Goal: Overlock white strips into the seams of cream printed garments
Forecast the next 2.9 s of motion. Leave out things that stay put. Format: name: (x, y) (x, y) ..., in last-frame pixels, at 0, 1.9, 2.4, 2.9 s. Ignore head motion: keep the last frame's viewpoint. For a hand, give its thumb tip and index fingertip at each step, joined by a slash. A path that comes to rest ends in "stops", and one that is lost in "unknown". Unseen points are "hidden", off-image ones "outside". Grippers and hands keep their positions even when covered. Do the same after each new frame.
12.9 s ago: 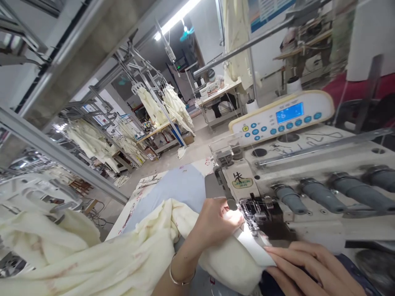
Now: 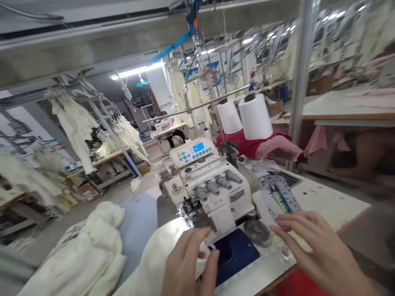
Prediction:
cream printed garment: (102, 255) outside outside outside
white strip: (267, 209) (188, 239) (192, 236) (192, 239)
left hand: (210, 248)/(211, 228) (178, 229)/(174, 236) (182, 218)/(178, 221) (175, 241)/(182, 226)

